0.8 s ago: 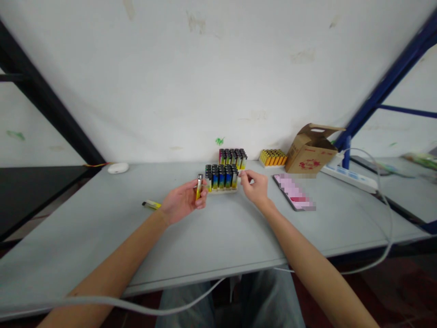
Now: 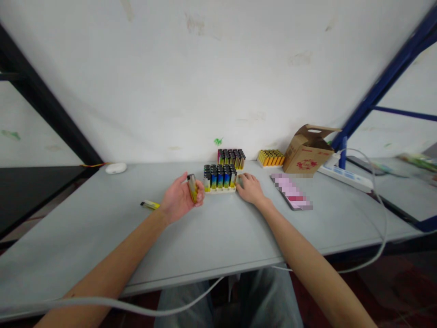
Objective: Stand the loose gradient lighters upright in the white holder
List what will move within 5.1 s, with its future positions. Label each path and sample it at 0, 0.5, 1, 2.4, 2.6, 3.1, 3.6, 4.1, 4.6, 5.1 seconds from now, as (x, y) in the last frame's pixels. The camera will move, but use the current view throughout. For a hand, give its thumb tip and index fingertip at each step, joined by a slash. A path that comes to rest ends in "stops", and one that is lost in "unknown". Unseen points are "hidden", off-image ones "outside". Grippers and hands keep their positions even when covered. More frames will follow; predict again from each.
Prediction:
grey-to-yellow gradient lighter: (193, 188) (189, 187) (187, 186) (192, 183) (199, 188) (210, 197) (211, 194) (219, 182) (214, 185) (214, 182)
grey-to-yellow gradient lighter: (150, 205) (150, 205) (150, 205) (150, 205) (150, 205) (150, 205) (150, 205) (150, 205) (160, 204) (173, 203)
left hand: (189, 172)/(201, 186) (191, 174)/(191, 192) (189, 177)/(189, 191) (196, 178)/(197, 181) (205, 185)/(205, 188) (216, 201)/(218, 204) (216, 199)/(216, 205) (191, 183)/(188, 188) (189, 179)/(188, 191) (191, 182)/(186, 193)
right hand: (237, 184)/(238, 177) (237, 184)/(238, 177) (237, 184)/(238, 178) (242, 174)/(242, 167) (243, 172)/(240, 164) (217, 192)/(213, 188) (215, 188)/(215, 182) (225, 182)/(223, 176) (220, 185)/(217, 181) (220, 188)/(216, 177)

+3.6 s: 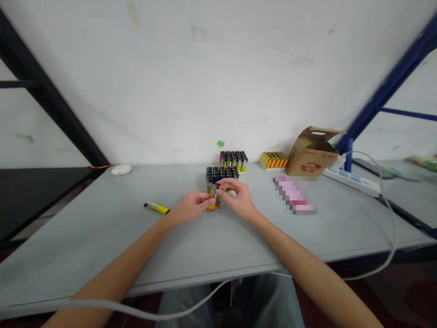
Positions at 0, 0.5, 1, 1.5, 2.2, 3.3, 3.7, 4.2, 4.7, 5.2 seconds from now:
grey-to-yellow gradient lighter: (213, 197) (222, 184) (216, 187) stops
grey-to-yellow gradient lighter: (157, 208) (157, 208) (163, 206) (175, 205) (189, 204) (204, 189) (196, 185) (189, 184) (186, 187) (185, 188)
left hand: (218, 201)/(219, 207) (194, 185)/(190, 190) (192, 181)/(191, 193) (194, 184)/(189, 195) (190, 209)/(191, 204) (207, 188)/(204, 185) (201, 180)/(199, 180) (184, 175)/(195, 184) (184, 172)/(187, 191) (186, 176)/(184, 193)
right hand: (218, 190)/(217, 184) (227, 184)/(225, 179) (222, 187)/(219, 183) (223, 190)/(218, 179) (226, 190)/(223, 178) (224, 189)/(221, 191) (240, 176)/(239, 168) (237, 176)/(234, 182) stops

